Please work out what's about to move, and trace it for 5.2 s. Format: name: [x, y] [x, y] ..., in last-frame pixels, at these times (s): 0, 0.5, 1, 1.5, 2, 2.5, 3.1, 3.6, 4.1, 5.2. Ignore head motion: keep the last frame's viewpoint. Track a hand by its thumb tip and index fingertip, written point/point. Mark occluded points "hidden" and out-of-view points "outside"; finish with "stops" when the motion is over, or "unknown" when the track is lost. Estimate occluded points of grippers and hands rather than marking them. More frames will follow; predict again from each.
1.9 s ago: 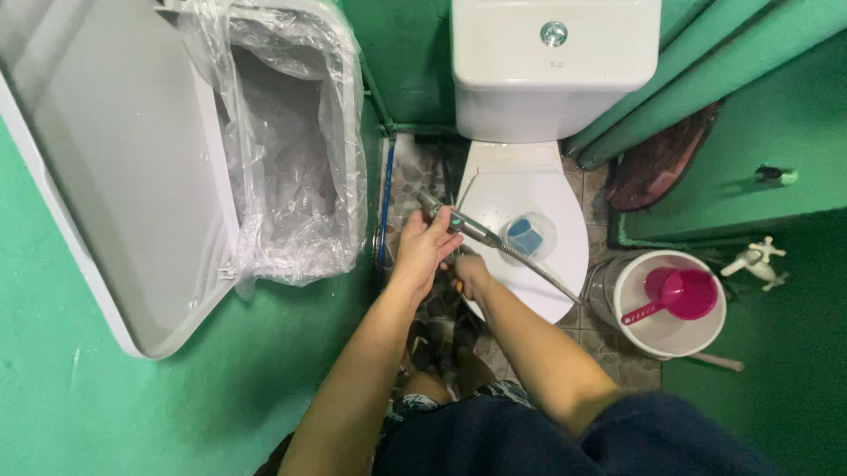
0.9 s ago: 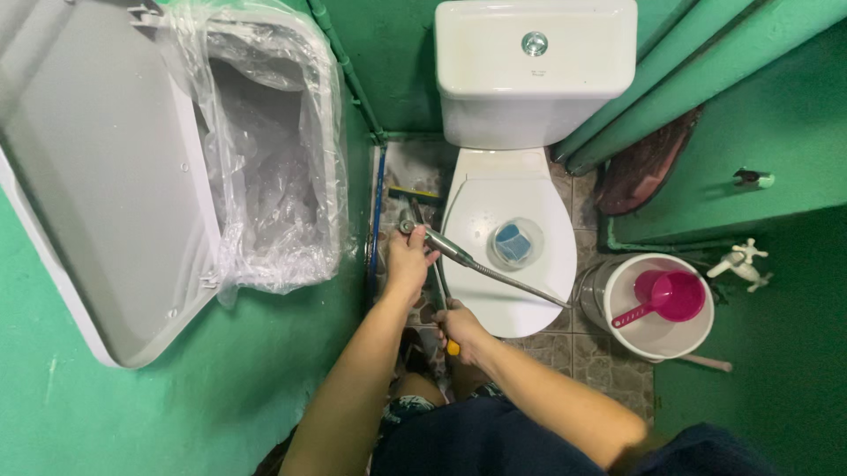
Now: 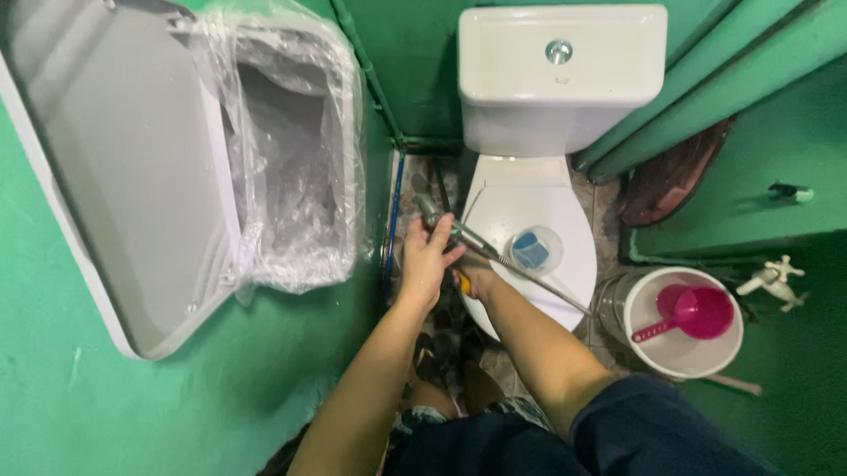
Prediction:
chrome bidet sprayer with hose: [457, 229] [428, 264] [429, 254] [430, 245] [443, 246] [459, 240] [439, 244] [425, 247] [401, 254] [399, 263]
long-handled scrub brush with yellow tip: [446, 208] [447, 252] [433, 243] [442, 216] [457, 221] [448, 276] [447, 280] [436, 254] [434, 274] [433, 235]
left hand: [445, 220]/[442, 217] [408, 254]/[409, 251] [407, 249]/[408, 241] [407, 240]/[408, 233] [422, 237]/[422, 232] [448, 221]/[449, 223] [423, 229]/[429, 230] [409, 236]/[409, 236] [384, 246]/[389, 244] [379, 254]/[385, 251]
right hand: [448, 250]/[445, 255] [464, 297]/[464, 294] [434, 293]/[432, 295] [445, 244]/[438, 244] [453, 260]/[455, 270] [439, 312]/[440, 303] [455, 319]/[462, 300] [442, 288]/[442, 289] [431, 320]/[434, 309] [422, 283]/[421, 282]

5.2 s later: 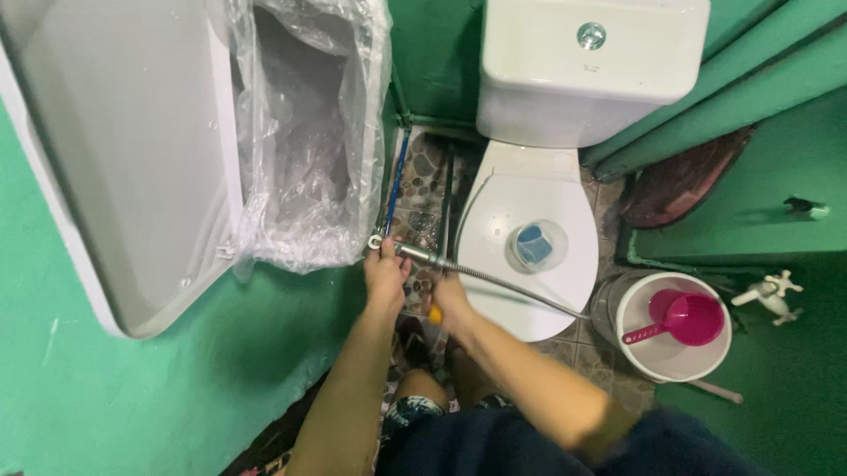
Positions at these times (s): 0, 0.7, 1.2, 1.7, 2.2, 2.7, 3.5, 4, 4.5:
chrome bidet sprayer with hose: [408, 251] [409, 241] [414, 247] [406, 276] [406, 280] [422, 280] [423, 288] [405, 283] [405, 282]
long-handled scrub brush with yellow tip: [445, 225] [448, 219] [447, 217] [426, 272] [426, 265] [441, 249] [444, 258] [436, 257] [424, 232]
left hand: [388, 241]/[393, 238] [384, 229]/[392, 226] [393, 237]/[399, 232] [390, 270]/[396, 262] [389, 269]/[397, 267] [410, 264]/[414, 264] [417, 272]/[419, 269] [392, 271]/[395, 266] [392, 275]/[393, 267]
right hand: [430, 273]/[429, 273] [437, 264]/[435, 268] [440, 272]/[444, 259] [422, 331]/[430, 317] [411, 329]/[421, 314] [431, 299]/[425, 302] [437, 323]/[434, 315] [424, 330]/[430, 322] [395, 272]/[405, 255]

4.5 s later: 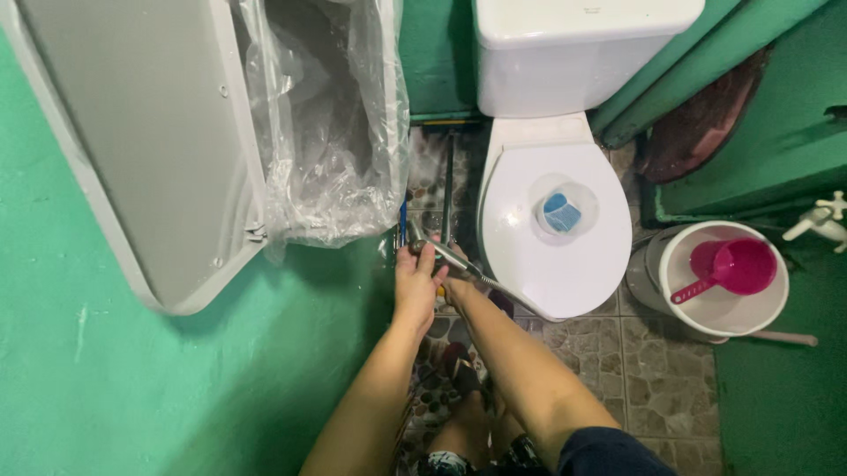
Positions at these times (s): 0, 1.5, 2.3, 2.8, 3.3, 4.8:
chrome bidet sprayer with hose: [442, 253] [439, 261] [456, 259] [446, 267] [443, 276] [436, 281]
long-handled scrub brush with yellow tip: [447, 205] [446, 214] [455, 208] [467, 226] [460, 223] [462, 220]
left hand: [428, 248]/[426, 241] [421, 254]/[420, 249] [443, 251]/[440, 243] [430, 259]/[430, 254] [426, 268]/[426, 263] [420, 274]/[423, 270]
right hand: [426, 252]/[432, 234] [447, 284]/[449, 277] [476, 290]/[471, 276] [487, 315]/[494, 301] [476, 310]/[482, 294] [472, 295]/[476, 291]

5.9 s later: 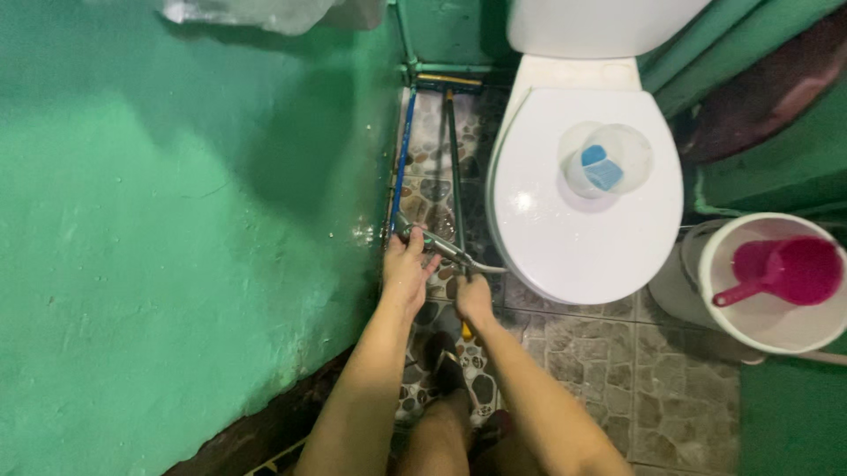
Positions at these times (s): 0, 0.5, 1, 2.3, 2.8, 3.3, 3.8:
chrome bidet sprayer with hose: [431, 242] [432, 236] [433, 212] [440, 190] [447, 202] [442, 186] [400, 187]
long-handled scrub brush with yellow tip: [458, 198] [456, 243] [438, 245] [440, 217] [447, 252] [444, 219] [448, 168]
left hand: [417, 230]/[417, 227] [430, 230]/[424, 222] [427, 188]/[419, 187] [438, 172]/[428, 170] [444, 186]/[434, 188] [431, 156]/[436, 160] [379, 173]/[376, 171]
right hand: [458, 271]/[462, 275] [453, 325]/[465, 303] [430, 324]/[439, 303] [429, 265]/[440, 252] [429, 316]/[444, 296] [426, 272]/[442, 257] [432, 234]/[432, 231]

